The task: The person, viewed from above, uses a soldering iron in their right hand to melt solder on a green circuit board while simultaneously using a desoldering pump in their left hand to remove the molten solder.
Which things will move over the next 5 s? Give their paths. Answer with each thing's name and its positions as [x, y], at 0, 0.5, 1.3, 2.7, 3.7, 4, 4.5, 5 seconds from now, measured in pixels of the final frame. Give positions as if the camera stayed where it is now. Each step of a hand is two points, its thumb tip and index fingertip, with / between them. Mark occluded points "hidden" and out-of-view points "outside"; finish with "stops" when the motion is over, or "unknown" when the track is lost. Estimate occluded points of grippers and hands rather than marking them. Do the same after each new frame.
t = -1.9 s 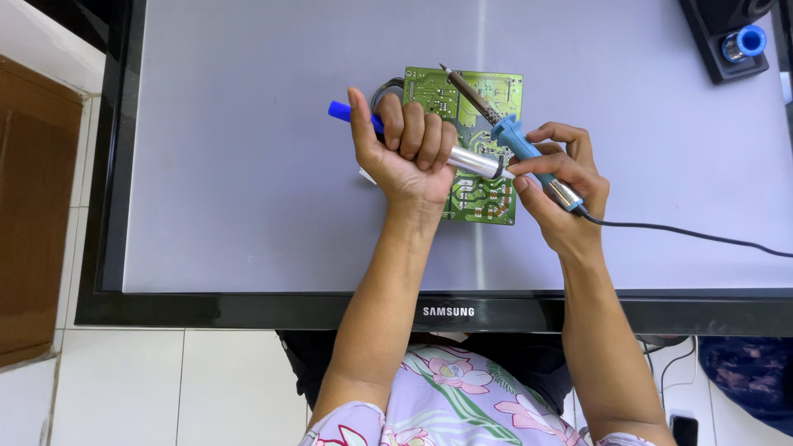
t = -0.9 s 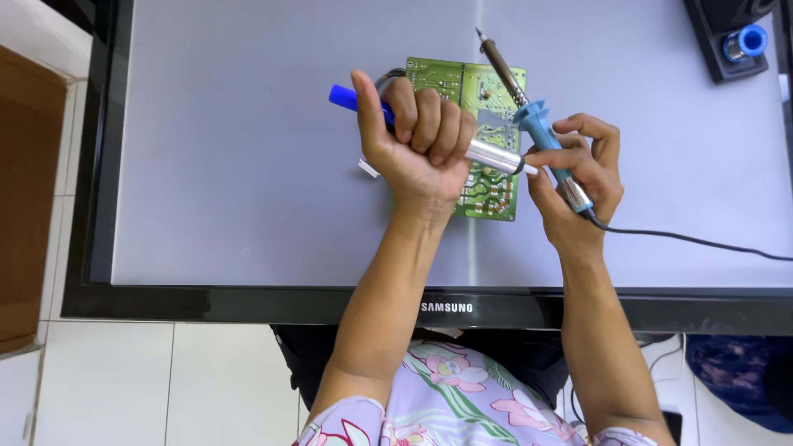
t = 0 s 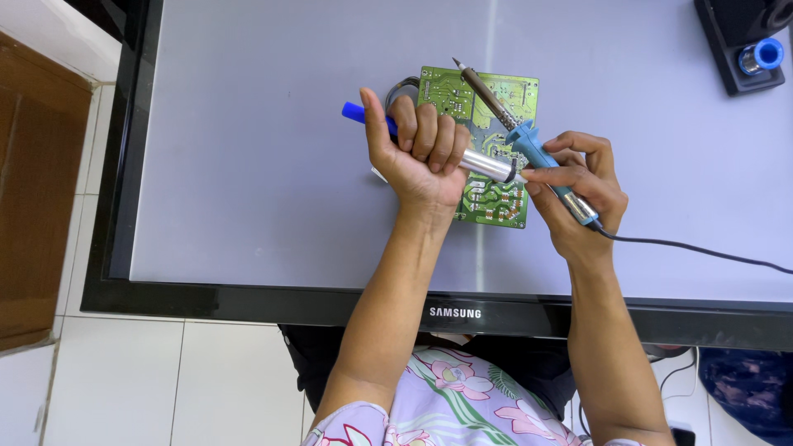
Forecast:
blue and silver desoldering pump: [434, 144] [420, 107] [366, 96] [351, 109] [352, 108] [355, 105] [362, 108] [366, 108]
light blue soldering iron: [527, 144] [557, 131] [561, 158] stops
left hand: [365, 93]/[408, 149] [423, 74]/[419, 79] [373, 78]/[368, 56] [342, 77]/[348, 64] [351, 80]/[350, 61] [346, 79]/[346, 69] [359, 82]/[350, 74] [363, 80]/[358, 79]
right hand: [529, 177]/[529, 172] [561, 158]/[558, 159] [619, 136]/[594, 151] [626, 137]/[605, 153] [621, 138]/[602, 154] [619, 136]/[598, 153] [617, 135]/[596, 152] [608, 135]/[597, 151]

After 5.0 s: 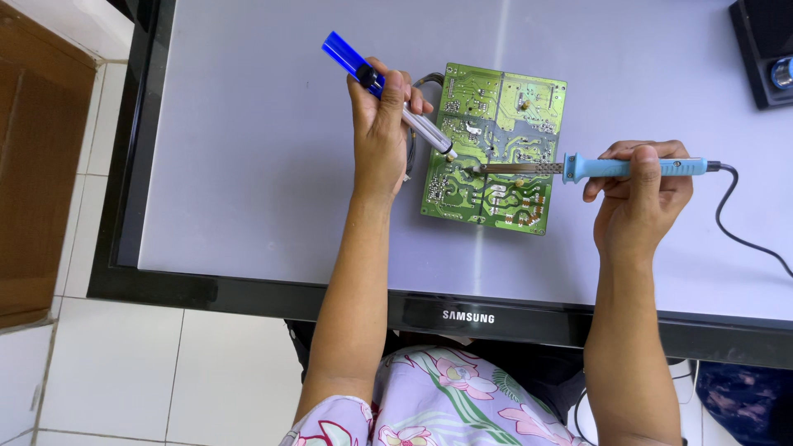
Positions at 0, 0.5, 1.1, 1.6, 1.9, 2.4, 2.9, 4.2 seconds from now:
blue and silver desoldering pump: [395, 105] [400, 105] [407, 105] [411, 109] [411, 108] [412, 110] [412, 108] [381, 120]
light blue soldering iron: [589, 167] [590, 168] [588, 172] [588, 173] [588, 173] [588, 175] [588, 175] [611, 171]
left hand: [394, 77]/[389, 75] [400, 78]/[395, 76] [407, 79]/[402, 75] [410, 80]/[405, 77] [411, 80]/[406, 78] [410, 81]/[407, 79] [411, 80]/[407, 78] [340, 75]/[364, 100]
right hand: [644, 146]/[629, 162] [649, 146]/[628, 163] [643, 152]/[627, 166] [642, 152]/[634, 168] [641, 154]/[630, 171] [639, 156]/[631, 170] [640, 156]/[632, 172] [678, 153]/[657, 170]

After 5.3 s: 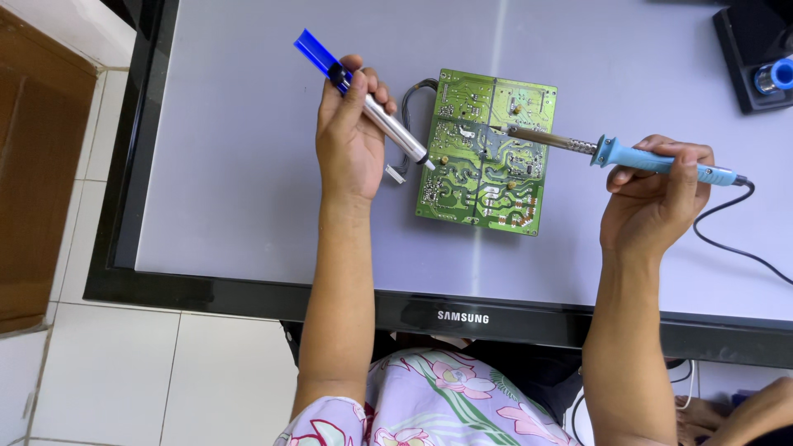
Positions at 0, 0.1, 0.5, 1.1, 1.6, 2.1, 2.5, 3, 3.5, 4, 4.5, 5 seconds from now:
blue and silver desoldering pump: [370, 107] [374, 109] [369, 124] [391, 112] [397, 114] stops
light blue soldering iron: [615, 152] [614, 150] [620, 126] [584, 155] stops
left hand: [358, 77]/[358, 64] [366, 80]/[369, 67] [351, 97]/[357, 96] [378, 82]/[387, 88] [384, 85]/[392, 91] [384, 89]/[392, 94] stops
right hand: [689, 151]/[664, 161] [688, 144]/[661, 155] [719, 83]/[665, 116] [656, 114]/[619, 141] [644, 112]/[614, 143] [651, 113]/[621, 141] [648, 114]/[615, 145] [645, 113]/[630, 139] [652, 116]/[631, 145] [640, 117]/[620, 143] [636, 117]/[624, 136] [644, 117]/[629, 141]

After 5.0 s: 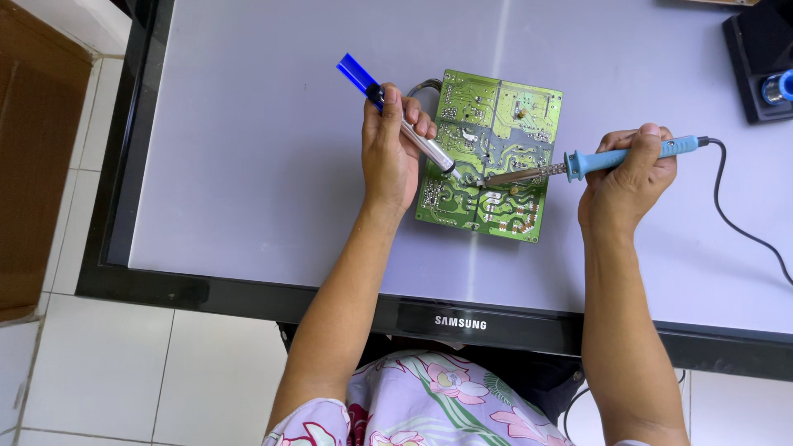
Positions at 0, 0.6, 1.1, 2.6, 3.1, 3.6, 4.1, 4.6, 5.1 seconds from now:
light blue soldering iron: [589, 162] [589, 164] [589, 165] [590, 165] [590, 166] [591, 166] [590, 166] [591, 166] [610, 163]
left hand: [392, 93]/[399, 100] [394, 93]/[401, 100] [395, 93]/[402, 101] [407, 96]/[412, 102] [408, 96]/[413, 104] [410, 96]/[413, 100] [407, 96]/[411, 102] [411, 97]/[414, 101] [333, 92]/[386, 116]
right hand: [650, 127]/[634, 150] [651, 128]/[633, 155] [651, 127]/[637, 156] [651, 129]/[637, 157] [653, 127]/[636, 159] [650, 130]/[635, 158] [653, 129]/[635, 158] [653, 129]/[634, 158] [690, 132]/[658, 161]

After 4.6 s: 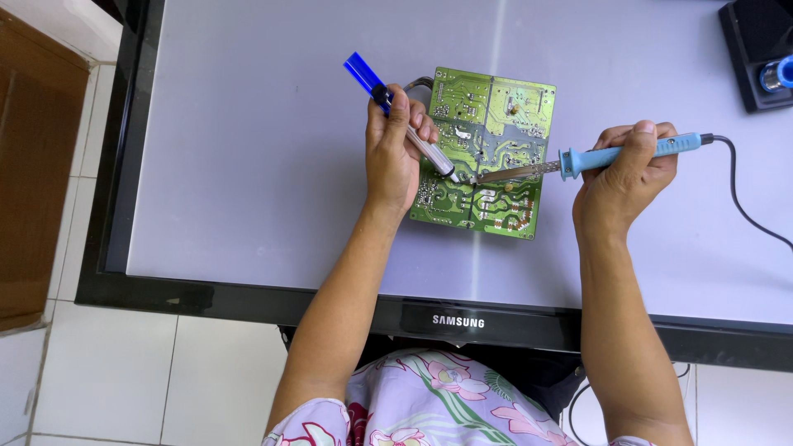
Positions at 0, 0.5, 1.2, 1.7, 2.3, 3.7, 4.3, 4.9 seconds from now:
blue and silver desoldering pump: [405, 123] [387, 127] [376, 107] [391, 115] [384, 112] [386, 87] [365, 81] [371, 78]
light blue soldering iron: [585, 161] [604, 158] [627, 149] [629, 145] [632, 145] [639, 145] [586, 131] [576, 132]
left hand: [401, 96]/[405, 101] [321, 94]/[376, 117] [364, 88]/[373, 77] [357, 72]/[375, 67] [326, 53]/[381, 87] [374, 53]/[393, 72] [355, 56]/[351, 57] [367, 58]/[362, 56]
right hand: [647, 122]/[628, 152] [683, 124]/[653, 154] [720, 124]/[672, 143] [722, 122]/[676, 144] [726, 122]/[680, 141] [733, 123]/[689, 140] [656, 110]/[618, 125] [640, 109]/[614, 125]

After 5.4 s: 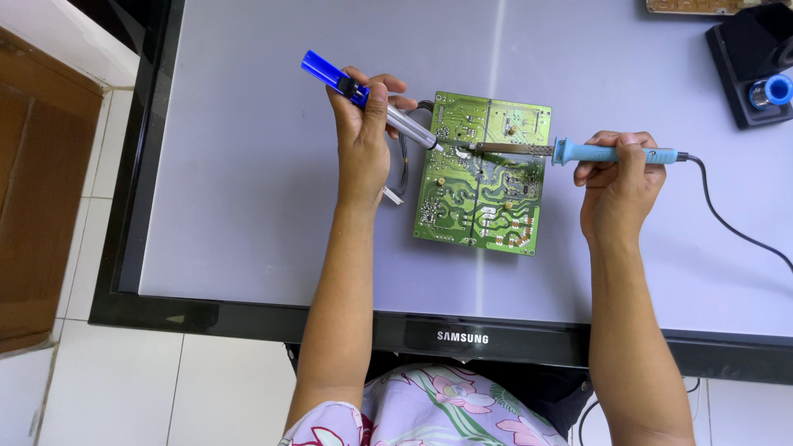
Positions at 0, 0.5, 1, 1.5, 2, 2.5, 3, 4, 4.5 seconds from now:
blue and silver desoldering pump: [377, 105] [377, 108] [380, 107] [391, 110] [394, 112] [394, 112] [395, 112] [357, 105] [373, 108]
left hand: [374, 86]/[368, 84] [381, 84]/[372, 79] [373, 84]/[373, 84] [393, 91]/[387, 89] [396, 93]/[391, 91] [396, 94]/[391, 92] [394, 94]/[391, 93] [346, 85]/[346, 88] [364, 87]/[364, 89]

